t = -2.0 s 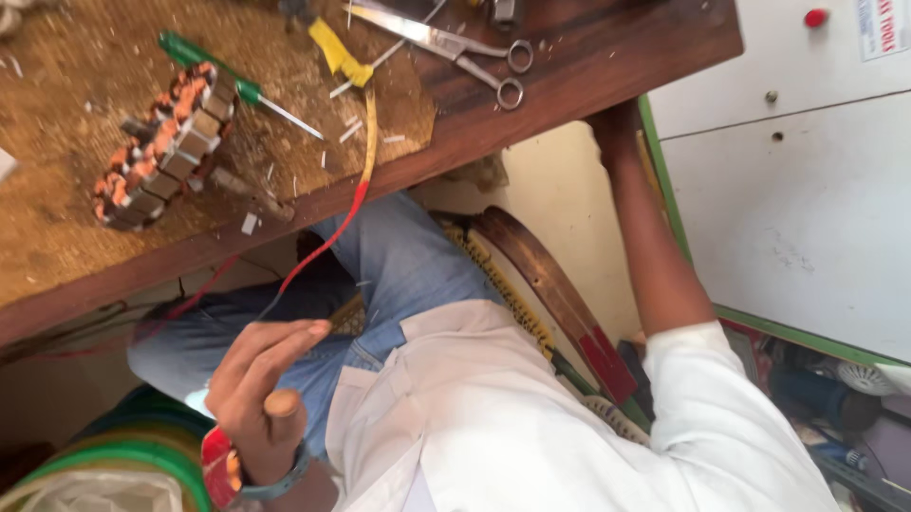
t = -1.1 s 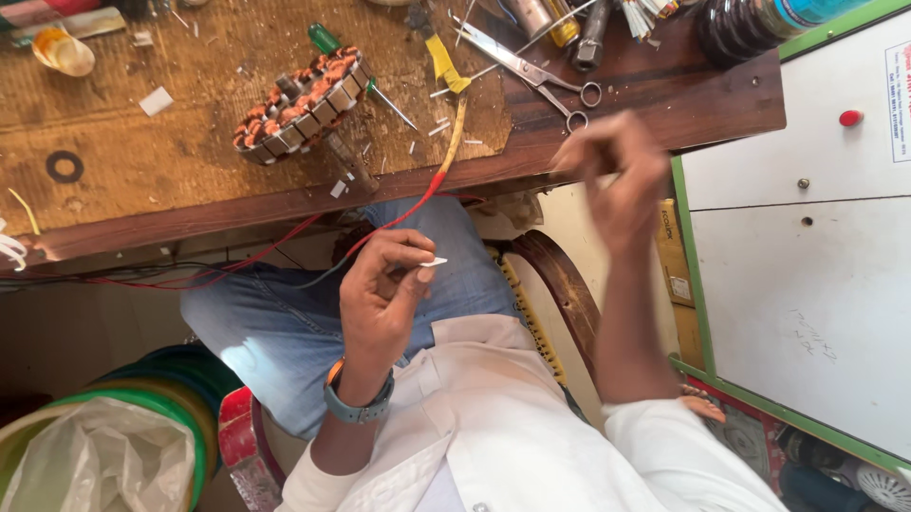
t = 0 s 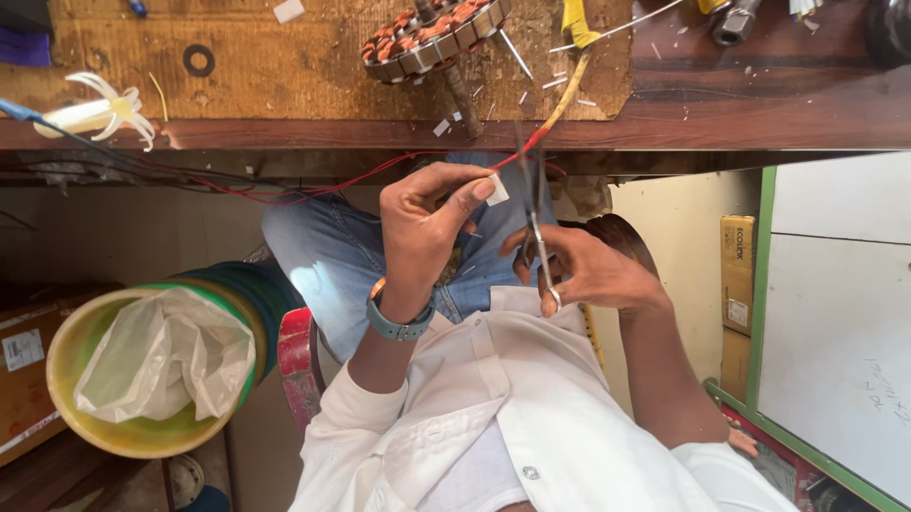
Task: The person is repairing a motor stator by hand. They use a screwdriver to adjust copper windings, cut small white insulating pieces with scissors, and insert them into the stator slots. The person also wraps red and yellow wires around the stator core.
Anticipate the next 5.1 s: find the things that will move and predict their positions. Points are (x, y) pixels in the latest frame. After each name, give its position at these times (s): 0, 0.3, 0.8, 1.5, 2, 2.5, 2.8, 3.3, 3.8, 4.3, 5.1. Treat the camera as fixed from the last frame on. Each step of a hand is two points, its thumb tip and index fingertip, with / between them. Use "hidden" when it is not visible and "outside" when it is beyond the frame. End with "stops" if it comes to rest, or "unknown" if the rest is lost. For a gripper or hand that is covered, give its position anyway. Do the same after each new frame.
metal scissors: (534, 220) (507, 226) (498, 233) (487, 240) (557, 243) (535, 163) (581, 215) (557, 184) (576, 176) (564, 193) (572, 146)
small white insulating piece: (495, 189) (489, 193) (479, 197) (455, 201) (395, 184) (462, 241) (474, 241) (458, 262) (475, 249) (475, 234) (458, 198)
left hand: (484, 184)/(487, 174) (482, 184)/(483, 180) (471, 183)/(473, 181) (446, 185)/(450, 187) (388, 176)/(402, 163) (464, 242)/(448, 201) (473, 246)/(475, 225) (476, 262)/(447, 262) (462, 244)/(467, 234) (472, 236)/(471, 234) (447, 195)/(446, 178)
right hand: (535, 321)/(510, 258) (524, 335)/(490, 274) (525, 335)/(487, 277) (523, 319)/(505, 300) (553, 348)/(517, 297) (477, 244)/(478, 218) (489, 249)/(505, 231) (486, 262)/(493, 239) (486, 252)/(491, 222) (478, 249)/(483, 227) (481, 229)/(481, 198)

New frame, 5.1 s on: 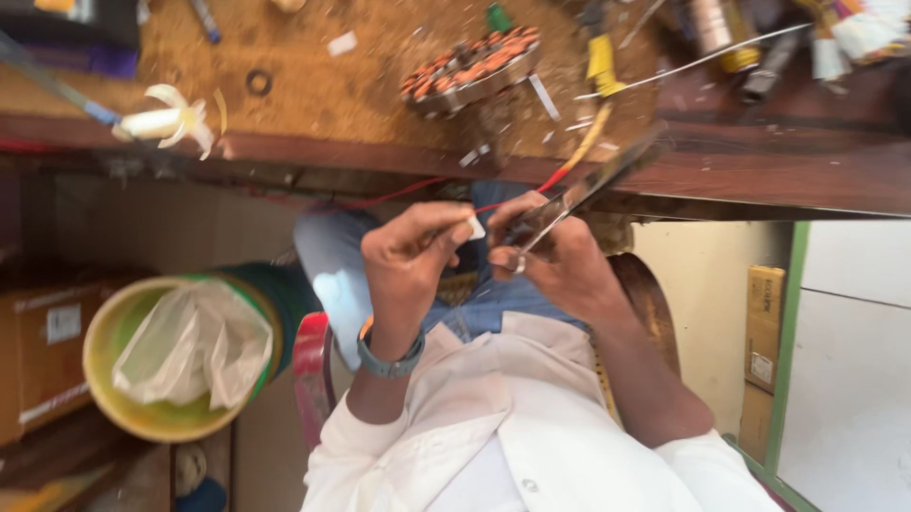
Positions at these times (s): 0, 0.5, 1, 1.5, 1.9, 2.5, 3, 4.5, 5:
metal scissors: (584, 192) (451, 267) (441, 264) (451, 265) (466, 258) (478, 227) (472, 246) (680, 129) (704, 60)
small white insulating piece: (475, 228) (426, 227) (414, 225) (422, 225) (423, 203) (405, 213) (465, 247) (394, 230) (385, 253)
left hand: (465, 225)/(466, 209) (412, 218)/(418, 216) (403, 215)/(410, 220) (411, 213)/(420, 215) (413, 192)/(419, 195) (389, 211)/(400, 191) (448, 241)/(457, 232) (391, 237)/(387, 231) (386, 259)/(386, 257)
right hand: (495, 258)/(498, 229) (490, 369)/(462, 320) (491, 358)/(479, 321) (499, 353)/(495, 326) (502, 339)/(504, 322) (496, 337)/(474, 272) (487, 348)/(476, 280) (669, 209)/(683, 163) (769, 113)/(763, 63)

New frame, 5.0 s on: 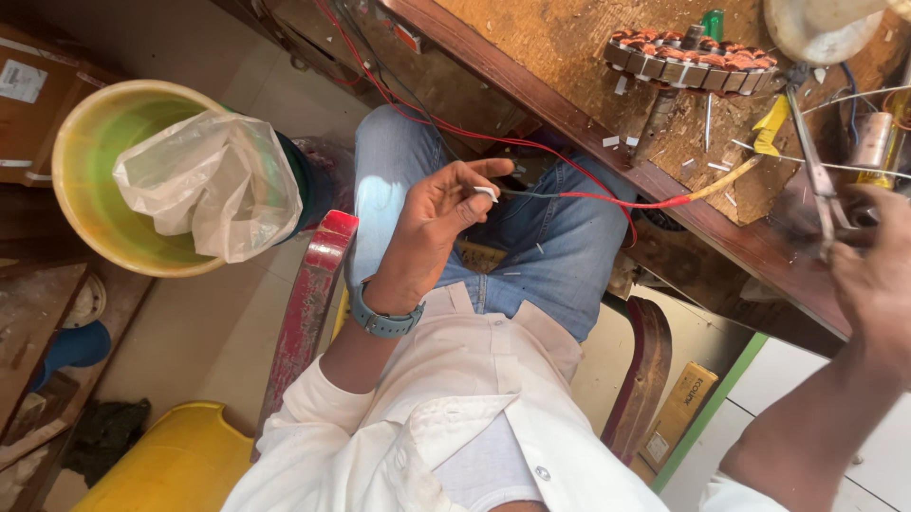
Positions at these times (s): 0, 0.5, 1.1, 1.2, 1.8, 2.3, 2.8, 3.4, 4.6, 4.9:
metal scissors: (817, 174) (797, 255) (550, 255) (549, 254) (536, 254) (818, 231) (855, 178) stops
small white insulating piece: (487, 192) (505, 178) (531, 216) (529, 216) (517, 216) (502, 182) (541, 231) (567, 263) (582, 260) (594, 278)
left hand: (484, 199)/(485, 196) (496, 179)/(507, 176) (526, 209)/(525, 205) (524, 210)/(525, 205) (514, 204)/(515, 206) (493, 183)/(500, 185) (529, 229)/(529, 227) (560, 268)/(565, 258) (582, 257)/(585, 250) (583, 268)/(599, 261)
right hand: (837, 246)/(858, 202) (674, 321)/(687, 285) (527, 361)/(510, 301) (527, 361)/(509, 301) (525, 353)/(515, 310) (741, 282)/(772, 248) (695, 233)/(700, 203) (568, 267)/(582, 263) (602, 277)/(594, 255) (596, 278)/(604, 266)

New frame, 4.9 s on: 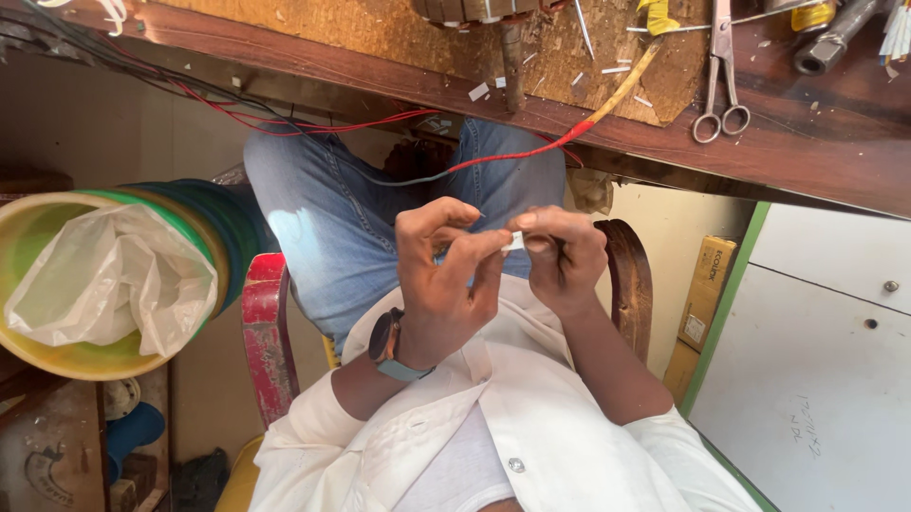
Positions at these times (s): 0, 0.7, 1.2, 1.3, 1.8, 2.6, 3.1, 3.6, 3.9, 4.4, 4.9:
small white insulating piece: (514, 242) (520, 253) (497, 236) (494, 239) (499, 263) (496, 254) (495, 252) (479, 224) (477, 223) (475, 232) (483, 256)
left hand: (496, 238)/(500, 231) (507, 247)/(506, 241) (479, 251)/(490, 241) (468, 256)/(488, 247) (495, 263)/(494, 252) (489, 254)/(478, 257) (487, 256)/(483, 253) (480, 236)/(476, 227) (465, 224)/(467, 214) (468, 242)/(468, 221) (476, 263)/(469, 253)
right hand: (521, 237)/(527, 219) (515, 255)/(524, 236) (497, 244)/(508, 235) (495, 245)/(503, 237) (494, 263)/(505, 255) (499, 258)/(507, 240) (508, 265)/(504, 239) (490, 232)/(497, 220) (476, 223)/(492, 211) (479, 231)/(490, 222) (498, 252)/(494, 248)

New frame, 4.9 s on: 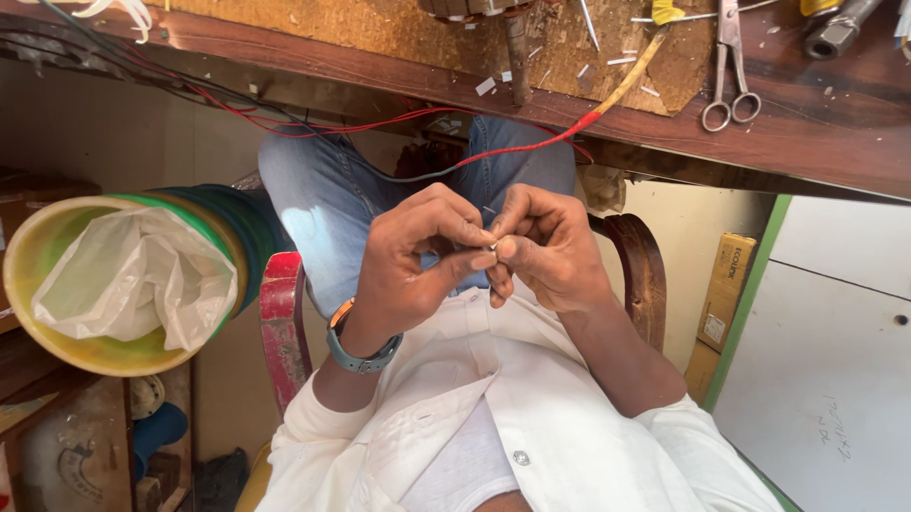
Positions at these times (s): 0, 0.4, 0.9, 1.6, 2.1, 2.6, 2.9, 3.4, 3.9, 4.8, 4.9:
small white insulating piece: (494, 246) (492, 204) (629, 70) outside outside outside outside outside outside outside outside
copper-wound motor stator with shaft: (491, 7) (491, 7) outside outside outside outside outside outside outside outside outside
left hand: (487, 253)/(479, 243) (493, 207)/(492, 200) (551, 4)/outside outside outside outside (541, 4)/outside outside outside outside outside
right hand: (508, 242)/(505, 239) (510, 202)/(498, 210) (645, 64)/(666, 54) outside outside outside outside (598, 7)/outside outside outside outside

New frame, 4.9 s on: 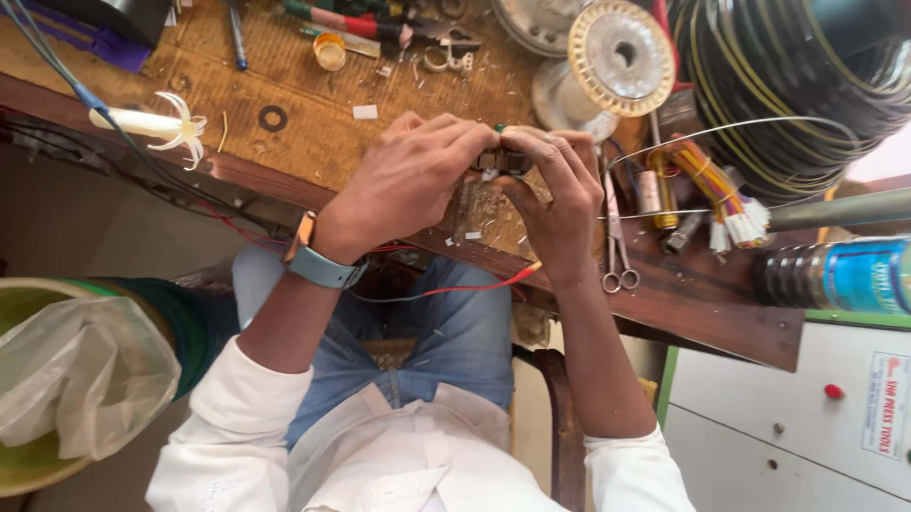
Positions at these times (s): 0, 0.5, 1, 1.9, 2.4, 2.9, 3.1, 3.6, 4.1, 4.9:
small white insulating piece: (488, 175) (476, 196) (480, 193) (478, 198) (481, 198) (493, 212) (492, 210) hidden hidden hidden
copper-wound motor stator with shaft: (491, 159) (471, 178) (472, 174) (478, 176) (477, 171) stops
left hand: (461, 166)/(493, 138) (468, 196)/(477, 150) (480, 211)/(480, 141) (477, 192)/(466, 155) (482, 190)/(465, 157) (489, 191)/(478, 160) (490, 192)/(478, 161) (489, 193)/(479, 164) (488, 201)/(475, 170) (492, 200)/(469, 168)
right hand: (486, 179)/(512, 131) (478, 200)/(485, 141) (481, 203)/(494, 144) (474, 200)/(493, 156) (475, 198)/(494, 159) (488, 199)/(505, 166) (489, 199)/(504, 167) stops

